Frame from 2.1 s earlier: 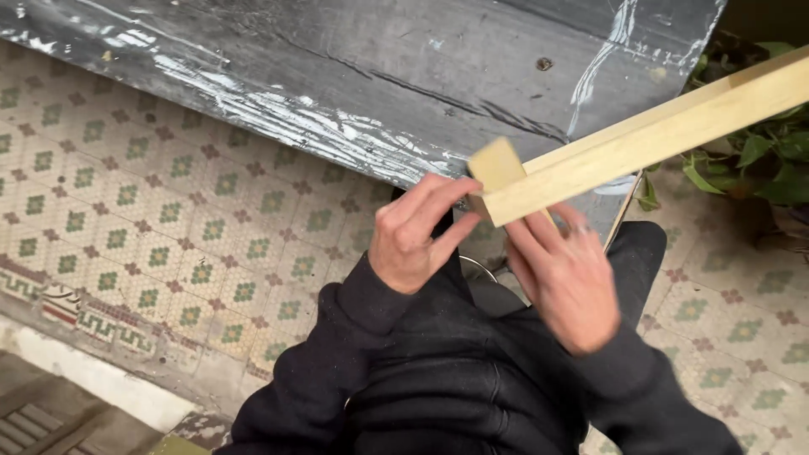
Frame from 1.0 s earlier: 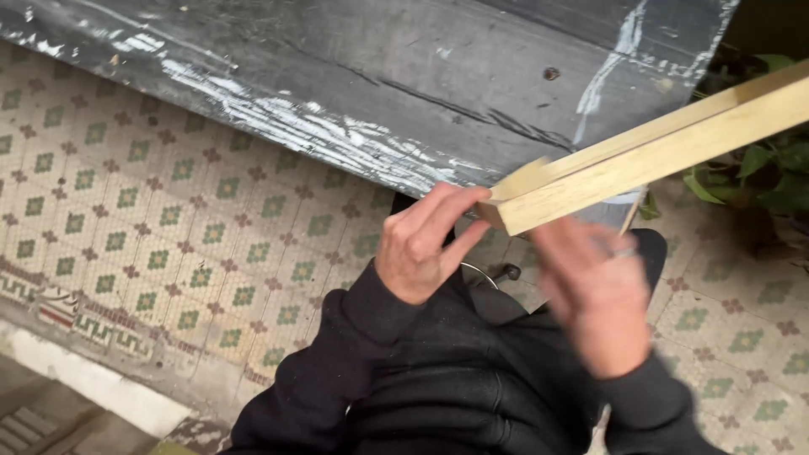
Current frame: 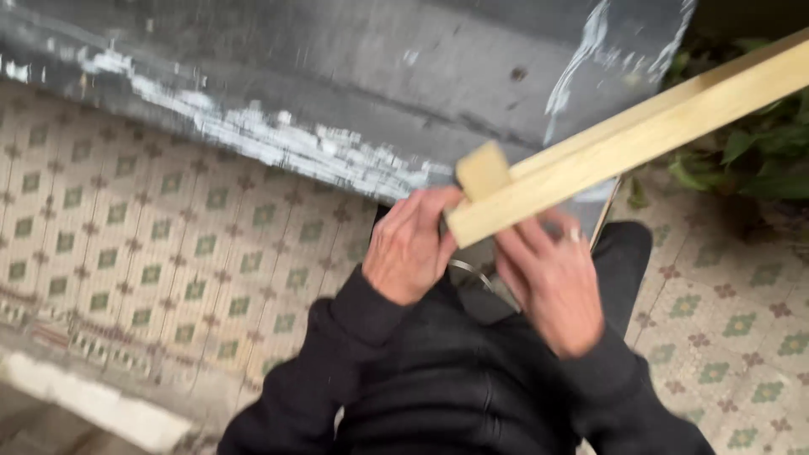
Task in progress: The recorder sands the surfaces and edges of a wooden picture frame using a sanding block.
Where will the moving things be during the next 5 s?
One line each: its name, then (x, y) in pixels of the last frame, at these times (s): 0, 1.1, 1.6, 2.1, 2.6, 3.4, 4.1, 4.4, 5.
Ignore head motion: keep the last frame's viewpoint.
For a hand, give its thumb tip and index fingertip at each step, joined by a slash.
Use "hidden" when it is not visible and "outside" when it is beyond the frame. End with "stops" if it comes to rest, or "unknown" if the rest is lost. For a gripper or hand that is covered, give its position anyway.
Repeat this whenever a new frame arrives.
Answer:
light wooden picture frame: (629, 136) (648, 139) (644, 141) (642, 143) (633, 147) (629, 134) (620, 139) (620, 139) (537, 53)
long wooden sanding block: (525, 234) (565, 231) (616, 193) (688, 192) (616, 203) (711, 143) (744, 171) (766, 163) (715, 132)
left hand: (463, 222)/(455, 190) (481, 206)/(474, 189) (478, 217)/(472, 197) (476, 218)/(470, 192) (474, 216)/(477, 193) (470, 215)/(473, 193) (472, 214)/(466, 185) (459, 232)/(469, 202) (449, 207)/(449, 197)
right hand: (525, 260)/(515, 220) (567, 249)/(547, 215) (587, 224)/(567, 183) (639, 206)/(625, 159) (619, 222)/(600, 175) (662, 176)/(659, 132) (706, 187)/(684, 119) (708, 173)/(697, 118) (675, 158)/(669, 113)

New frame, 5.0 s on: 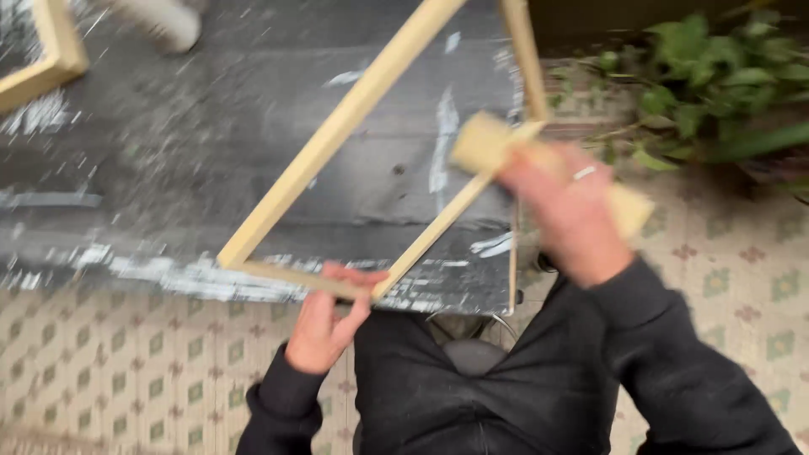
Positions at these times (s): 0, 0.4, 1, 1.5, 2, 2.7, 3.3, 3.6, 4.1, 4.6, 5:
light wooden picture frame: (402, 145) (410, 141) (416, 142) (407, 144) (417, 153) (416, 150) (417, 156) (418, 144) (419, 149) (422, 151) (414, 157)
long wooden sanding block: (554, 177) (582, 179) (587, 158) (555, 201) (483, 262) (498, 238) (463, 265) (454, 267) (439, 292) (429, 311) (414, 331)
left hand: (369, 292)/(368, 283) (368, 289)/(362, 279) (373, 296)/(366, 284) (368, 288)/(365, 278) (365, 284)/(360, 273) (367, 293)/(355, 268) (365, 303)/(330, 252) (367, 293)/(325, 241) stops
right hand: (537, 202)/(506, 174) (556, 187)/(524, 162) (559, 184)/(524, 160) (539, 217)/(506, 189) (496, 271)/(446, 242) (477, 260)/(440, 233) (446, 287)/(407, 253) (446, 299)/(407, 261) (425, 314)/(397, 282) (415, 322)/(396, 290) (413, 336)/(391, 305)

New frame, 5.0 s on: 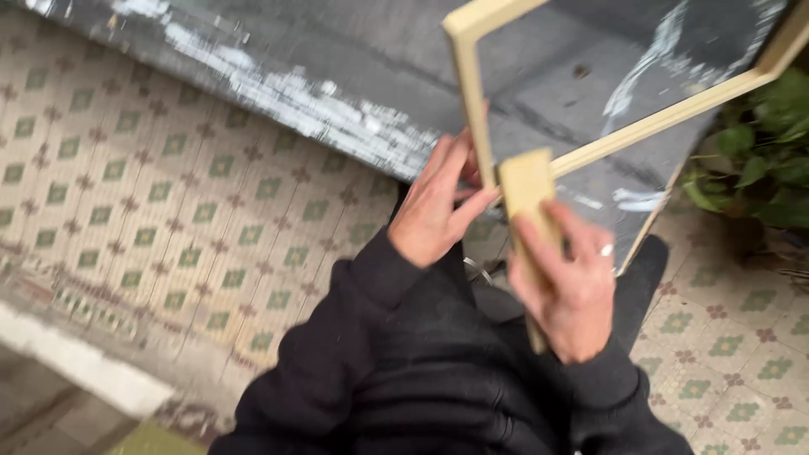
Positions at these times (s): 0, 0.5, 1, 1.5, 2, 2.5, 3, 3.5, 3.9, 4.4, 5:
light wooden picture frame: (623, 57) (632, 47) (629, 50) (631, 41) (618, 50) (606, 35) (555, 55) (565, 73) (608, 123) (618, 127) (624, 120)
long wooden sanding block: (541, 250) (545, 237) (541, 241) (556, 238) (694, 177) outside (681, 213) (696, 285) (688, 314) (661, 284) (661, 276)
left hand: (502, 188)/(487, 108) (507, 187)/(497, 100) (503, 190)/(492, 104) (497, 183)/(488, 105) (499, 185)/(479, 97) (494, 188)/(489, 125) (451, 199)/(416, 133) (470, 241)/(457, 207) (518, 286)/(504, 278) (610, 294)/(647, 276) (613, 280)/(658, 256)
right hand: (527, 255)/(532, 213) (530, 248)/(538, 204) (521, 247)/(527, 205) (533, 237)/(539, 196) (661, 195)/(652, 148) (751, 144)/(781, 88) (675, 237)/(686, 214) (714, 298)/(723, 266) (716, 313)/(720, 275) (680, 290)/(683, 252) (684, 279)/(694, 245)

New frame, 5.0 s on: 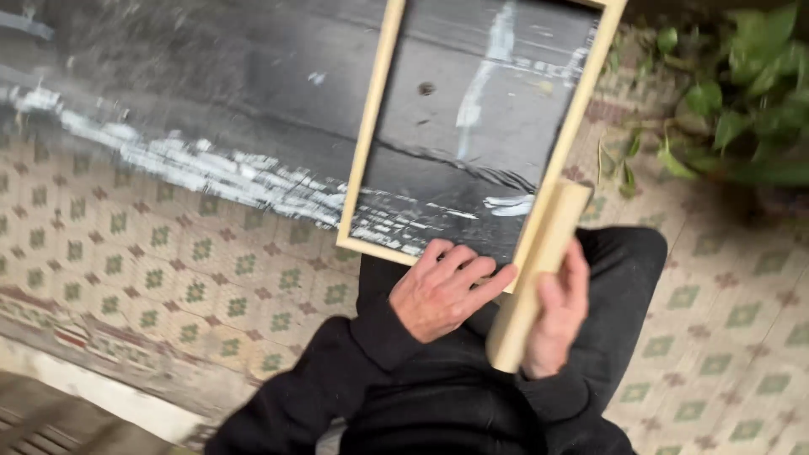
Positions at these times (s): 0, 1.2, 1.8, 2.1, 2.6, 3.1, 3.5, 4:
light wooden picture frame: (478, 126) (458, 133) (445, 124) (459, 135) (462, 128) (464, 136) (470, 130) (466, 129)
long wooden sanding block: (540, 276) (558, 200) (552, 135) (555, 204) (558, 178) (504, 319) (530, 268) (532, 252)
left hand: (481, 289)/(512, 261) (489, 294)/(525, 231) (490, 290)/(520, 227) (487, 293)/(516, 227) (490, 289)/(517, 225) (499, 298)/(516, 221) (489, 297)/(517, 229) (496, 300)/(515, 225)
right hand: (555, 277)/(571, 238) (557, 199)/(591, 157) (569, 127)/(557, 117) (562, 185)/(576, 148) (557, 185)/(585, 133) (512, 267)/(547, 218) (522, 246)/(561, 195) (540, 228)/(573, 181)

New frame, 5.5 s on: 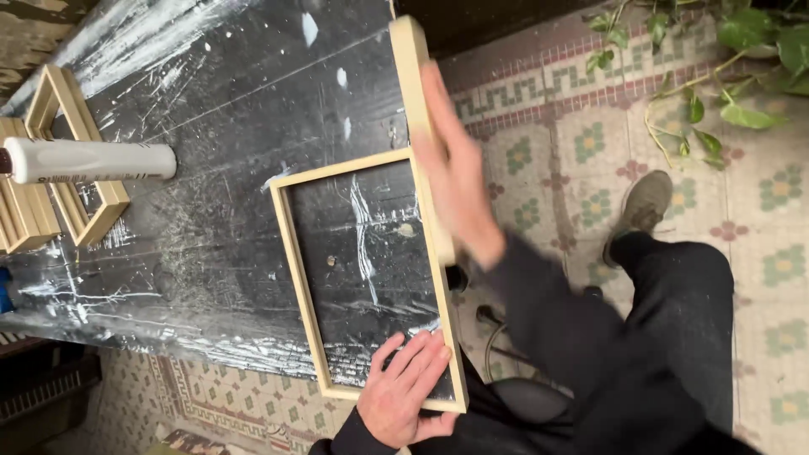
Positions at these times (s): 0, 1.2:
long wooden sanding block: (423, 139) (445, 275)
left hand: (456, 401)/(443, 342) (453, 418)/(440, 351)
right hand: (420, 133)/(433, 74) (437, 269)/(452, 207)

